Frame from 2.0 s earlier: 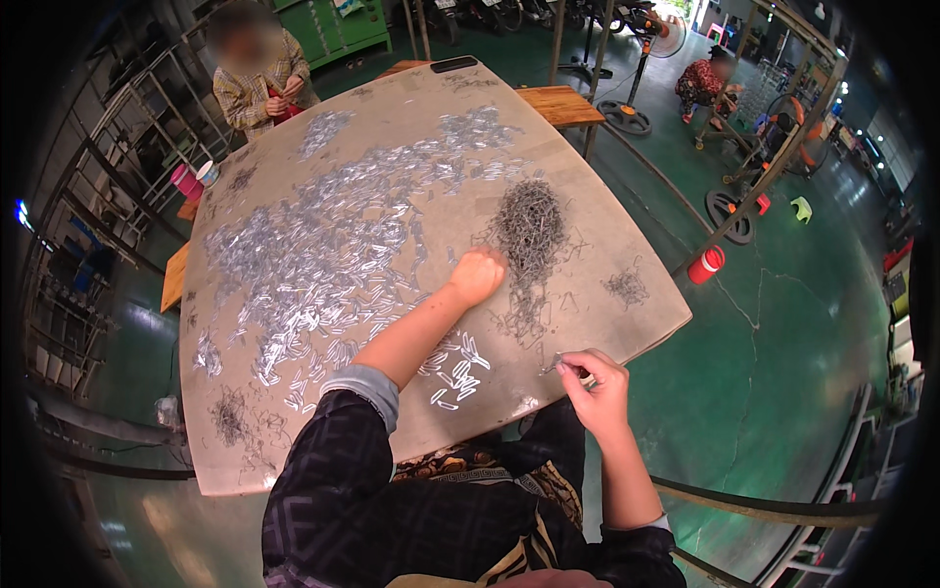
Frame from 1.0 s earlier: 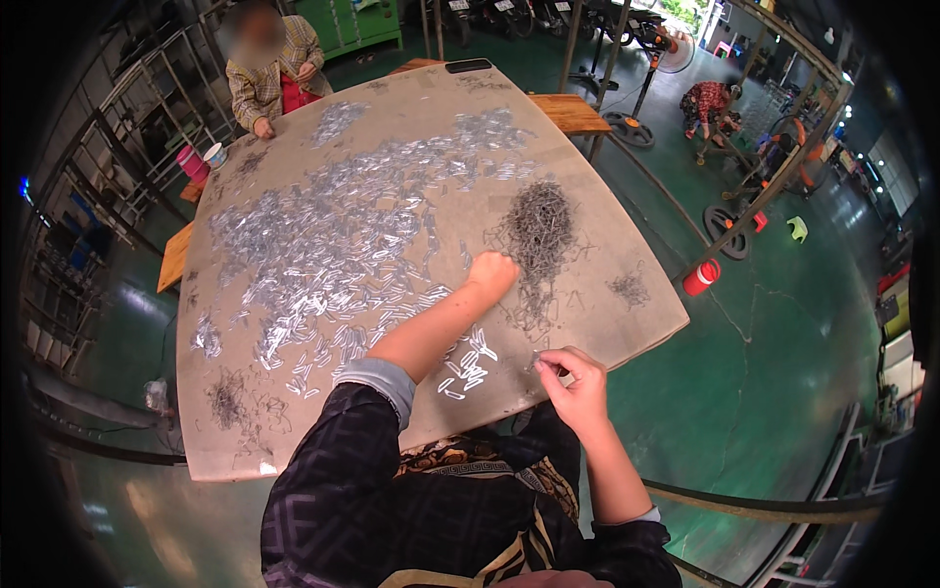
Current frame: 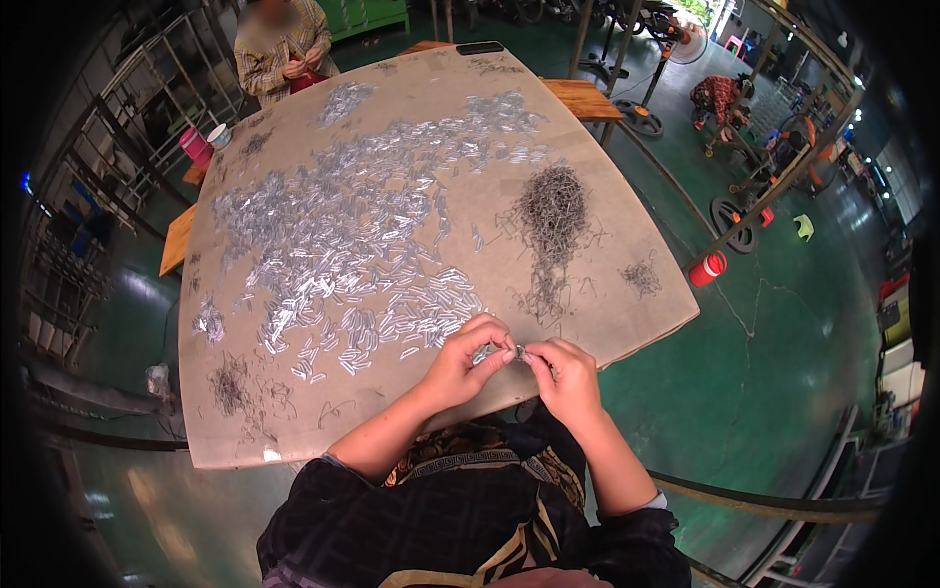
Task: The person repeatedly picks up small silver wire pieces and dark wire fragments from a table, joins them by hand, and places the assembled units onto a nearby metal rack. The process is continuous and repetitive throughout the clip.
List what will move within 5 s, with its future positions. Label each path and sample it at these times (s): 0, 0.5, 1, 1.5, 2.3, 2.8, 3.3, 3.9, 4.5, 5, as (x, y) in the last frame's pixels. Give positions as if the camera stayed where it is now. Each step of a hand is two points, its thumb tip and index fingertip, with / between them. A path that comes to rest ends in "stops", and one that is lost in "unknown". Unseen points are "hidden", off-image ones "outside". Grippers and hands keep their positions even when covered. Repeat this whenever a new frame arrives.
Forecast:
small bundle of joined silver clips and dark wires: (520, 350) (499, 350) (509, 385) (557, 400) (556, 417) (553, 421) (542, 422) (538, 422) stops
left hand: (510, 356)/(508, 350) (488, 352)/(490, 345) (508, 387)/(506, 380) (549, 412)/(546, 404) (528, 420)/(531, 399) (487, 354)/(467, 310) (512, 314)/(507, 281) (511, 312)/(511, 308) (555, 347)/(554, 341) (554, 324)/(553, 323)
right hand: (529, 357)/(529, 351) (518, 342)/(518, 335) (522, 348)/(528, 347) (560, 389)/(564, 389) (561, 416)/(564, 416) (554, 421)/(557, 419) (547, 424)/(552, 419) (539, 426)/(546, 421) stops

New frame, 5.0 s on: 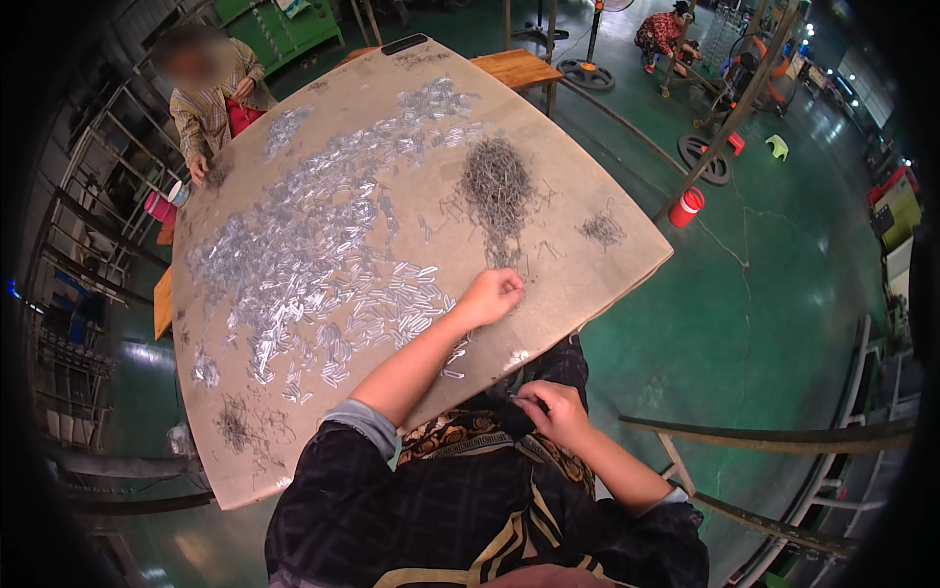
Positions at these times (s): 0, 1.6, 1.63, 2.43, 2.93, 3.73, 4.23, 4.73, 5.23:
small bundle of joined silver clips and dark wires: (514, 398) (507, 392) (507, 392) (517, 374) (524, 383) (527, 385) (516, 387) (507, 394) hidden
left hand: (521, 296)/(521, 295) (504, 397)/(502, 391) (504, 398)/(501, 391) (510, 387)/(507, 381) (512, 387)/(509, 382) (514, 366)/(515, 362) (509, 390)/(509, 382) (501, 402)/(501, 398) (504, 402)/(505, 398)
right hand: (518, 403)/(523, 396) (494, 352)/(498, 342) (489, 349)/(494, 339) (521, 372)/(522, 367) (533, 391)/(533, 383) (533, 392)/(533, 384) (523, 395)/(524, 389) (470, 349)/(465, 341) (469, 342)/(458, 333)

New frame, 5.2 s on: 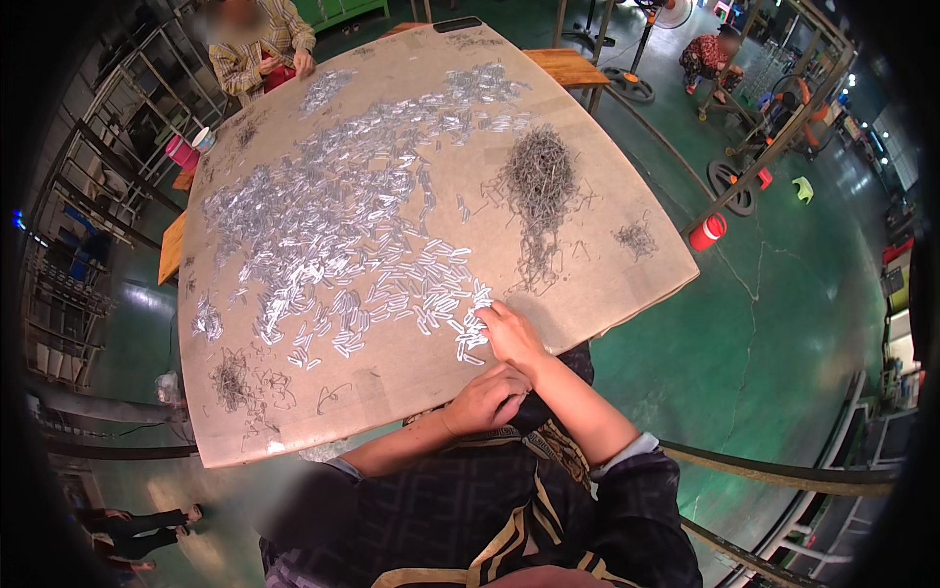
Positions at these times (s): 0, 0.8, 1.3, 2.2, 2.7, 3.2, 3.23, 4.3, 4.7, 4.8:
left hand: (521, 395)/(524, 391) (519, 397)/(522, 391) (518, 398)/(521, 389) (517, 396)/(518, 388) (522, 384)/(520, 377) (527, 385)/(525, 379) (526, 384)/(525, 378) (520, 339)/(518, 336) (528, 368)/(527, 362) (528, 373)/(527, 366)
right hand: (489, 329)/(480, 319) (489, 326)/(488, 319) (482, 317)/(488, 310) (479, 322)/(483, 315) (531, 355)/(532, 350) (539, 369)/(542, 366) (540, 370)/(543, 366) (542, 374)/(545, 371) stops

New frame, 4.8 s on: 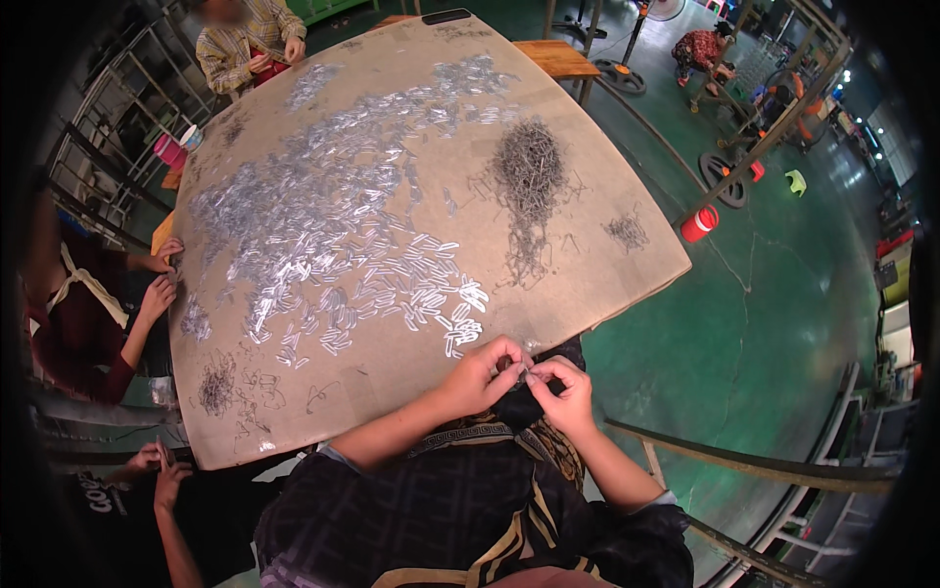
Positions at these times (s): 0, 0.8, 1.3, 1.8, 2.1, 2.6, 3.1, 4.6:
left hand: (518, 369)/(517, 362) (518, 392)/(518, 387) (527, 384)/(524, 377) (527, 385)/(524, 378) (507, 331)/(506, 327) (510, 286)/(507, 285) (499, 314)/(501, 310) (525, 381)/(525, 376)
right hand: (530, 375)/(534, 371) (482, 311)/(486, 305) (540, 358)/(539, 353) (540, 370)/(542, 365) (542, 372)/(545, 367) (541, 375)/(544, 373) (533, 377)/(535, 374) (538, 354)/(537, 349)

